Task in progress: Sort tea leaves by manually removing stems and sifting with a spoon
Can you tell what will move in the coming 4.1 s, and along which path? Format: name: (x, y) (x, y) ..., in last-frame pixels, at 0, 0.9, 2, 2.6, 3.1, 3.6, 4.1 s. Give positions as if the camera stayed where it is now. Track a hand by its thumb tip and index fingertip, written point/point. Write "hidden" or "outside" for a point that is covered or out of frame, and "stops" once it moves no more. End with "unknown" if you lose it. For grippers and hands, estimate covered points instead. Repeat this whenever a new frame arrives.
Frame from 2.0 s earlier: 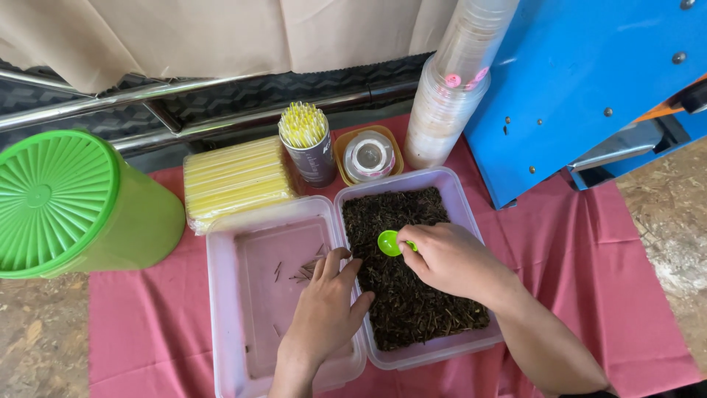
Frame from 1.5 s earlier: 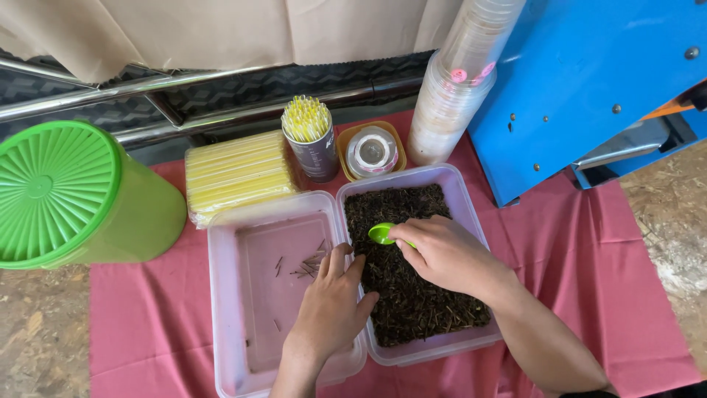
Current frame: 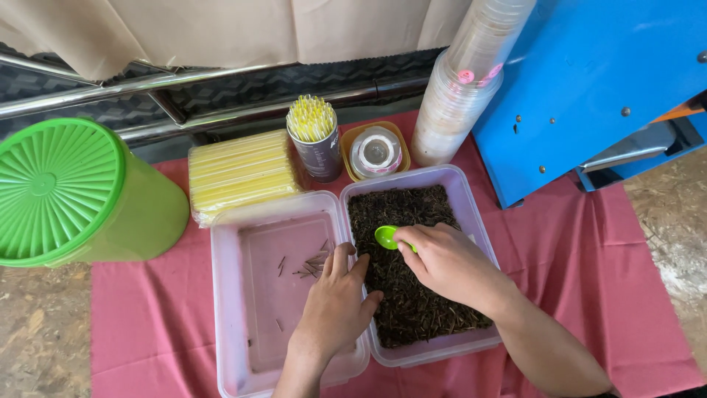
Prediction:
green plastic spoon: (390, 238) (393, 245) (391, 250) (422, 226) (421, 227) (407, 234) (418, 226)
left hand: (380, 295)/(368, 258) (379, 293)/(375, 241) (364, 264)/(357, 273) (365, 269)/(362, 275) (364, 280)/(360, 279) stops
right hand: (400, 249)/(396, 242) (401, 240)/(397, 240) (410, 247)/(399, 247) (436, 234)/(423, 219) (439, 236)/(424, 226) (422, 245)/(411, 240) (434, 237)/(419, 230)

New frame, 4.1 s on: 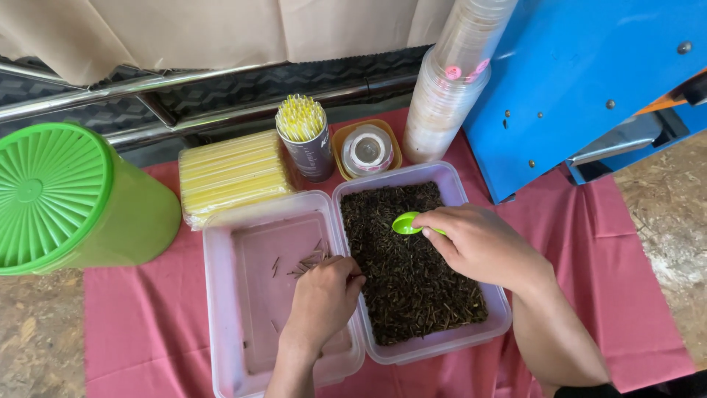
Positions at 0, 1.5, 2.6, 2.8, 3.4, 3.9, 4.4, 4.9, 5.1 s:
green plastic spoon: (411, 223) (391, 244) (393, 242) (403, 231) (423, 225) (424, 214) (403, 226) (398, 224) (398, 223)
left hand: (359, 279)/(354, 281) (359, 279)/(353, 282) (360, 278)/(354, 284) (360, 277)/(356, 283) (361, 277)/(354, 284) (360, 274)/(353, 285) (349, 272)/(351, 274) (298, 272)/(295, 283) (287, 276)/(279, 295)
right hand: (427, 234)/(412, 227) (399, 243)/(395, 248) (396, 230)/(390, 238) (412, 222)/(404, 225) (438, 225)/(424, 224) (440, 221)/(425, 208) (416, 231)/(404, 225) (410, 232)/(399, 222) (411, 232)/(400, 221)

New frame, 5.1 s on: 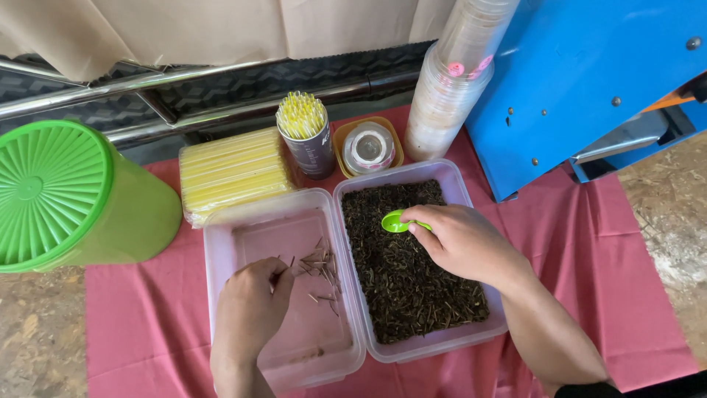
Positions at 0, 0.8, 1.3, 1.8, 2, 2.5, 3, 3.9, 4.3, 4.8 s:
green plastic spoon: (399, 221) (394, 226) (391, 233) (394, 240) (393, 243) (398, 236) (393, 255) (418, 228) (403, 247) (396, 252)
left hand: (287, 274)/(280, 293) (344, 285)/(332, 286) (359, 286)/(354, 276) (359, 287)/(353, 282) (358, 286)/(354, 280) (359, 286)/(355, 281) (372, 273)/(354, 294) (362, 276)/(356, 282) (361, 276)/(357, 281) (358, 274)/(354, 277)
right hand: (412, 230)/(401, 219) (405, 234)/(393, 225) (401, 239)/(392, 233) (401, 238)/(395, 238) (400, 235)/(397, 238) (409, 222)/(403, 228) (407, 241)/(401, 250) (430, 233)/(424, 224) (405, 242)/(410, 241) (394, 242)/(401, 249)

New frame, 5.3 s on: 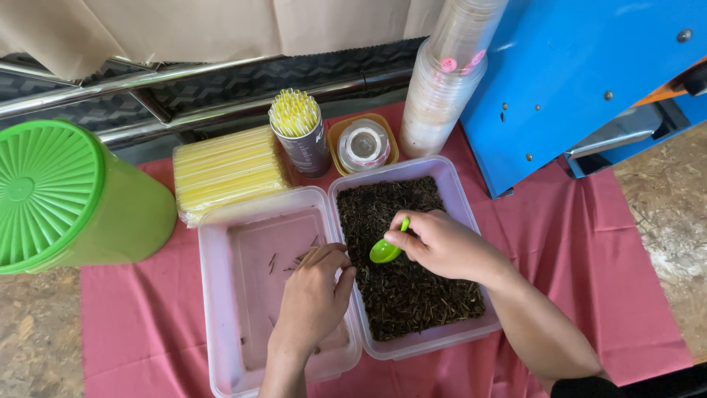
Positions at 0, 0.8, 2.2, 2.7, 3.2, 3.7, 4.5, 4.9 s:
green plastic spoon: (388, 248) (419, 216) (409, 226) (404, 234) (397, 235) (401, 221) (400, 227) (386, 246)
left hand: (351, 270)/(348, 272) (350, 274)/(346, 277) (350, 272)/(342, 280) (350, 273)/(341, 279) (350, 273)/(342, 279) (346, 273)/(344, 274) (296, 275)/(294, 290) (355, 268)/(347, 269)
right hand: (385, 235)/(392, 243) (427, 211)/(431, 214) (419, 220)/(414, 223) (412, 227)/(410, 232) (404, 225)/(402, 230) (416, 211)/(407, 214) (417, 218)/(408, 221) (400, 240)/(393, 243)

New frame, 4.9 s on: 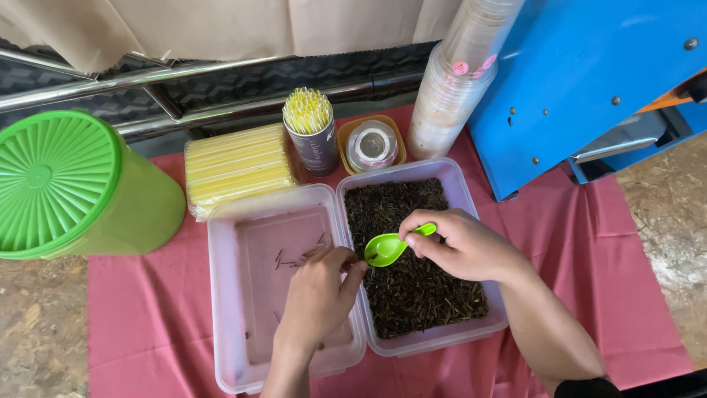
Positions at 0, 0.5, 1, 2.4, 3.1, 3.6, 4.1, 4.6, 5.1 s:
green plastic spoon: (393, 245) (390, 256) (401, 225) (432, 243) (415, 236) (417, 226) (400, 244) (392, 256) (404, 237)
left hand: (362, 266)/(354, 268) (367, 268)/(358, 279) (355, 266)/(351, 274) (359, 276)/(351, 281) (361, 282)/(353, 262) (360, 279)/(352, 266) (360, 263)/(362, 264) (365, 265)/(357, 280) (356, 261)/(357, 259)
right hand: (408, 240)/(401, 243) (403, 251)/(395, 253) (414, 230)/(410, 223) (432, 230)/(440, 242) (421, 226)/(421, 234) (426, 213)/(422, 220) (418, 234)/(411, 240) (409, 250)/(400, 253) (423, 233)/(415, 236)

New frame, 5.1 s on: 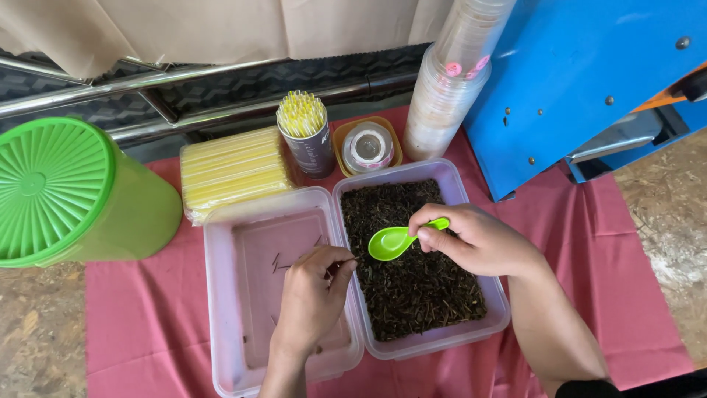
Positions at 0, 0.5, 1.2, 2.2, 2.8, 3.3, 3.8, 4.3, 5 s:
green plastic spoon: (400, 239) (413, 227) (436, 224) (417, 229) (411, 230) (415, 235) (413, 236) (409, 235) (399, 246)
left hand: (351, 263)/(353, 261) (352, 269)/(353, 266) (313, 276)/(315, 275) (341, 275)/(328, 285) (359, 279)/(358, 268) (360, 282)/(357, 271) (360, 283)/(357, 271) (358, 283)/(357, 272) (361, 267)/(357, 276)
right hand: (419, 234)/(411, 237) (432, 226)/(422, 224) (443, 216)/(442, 225) (425, 225)/(421, 230) (422, 228)/(416, 231) (426, 231)/(422, 236) (421, 231)/(419, 235) (420, 229)/(413, 231) (420, 234)/(410, 240)

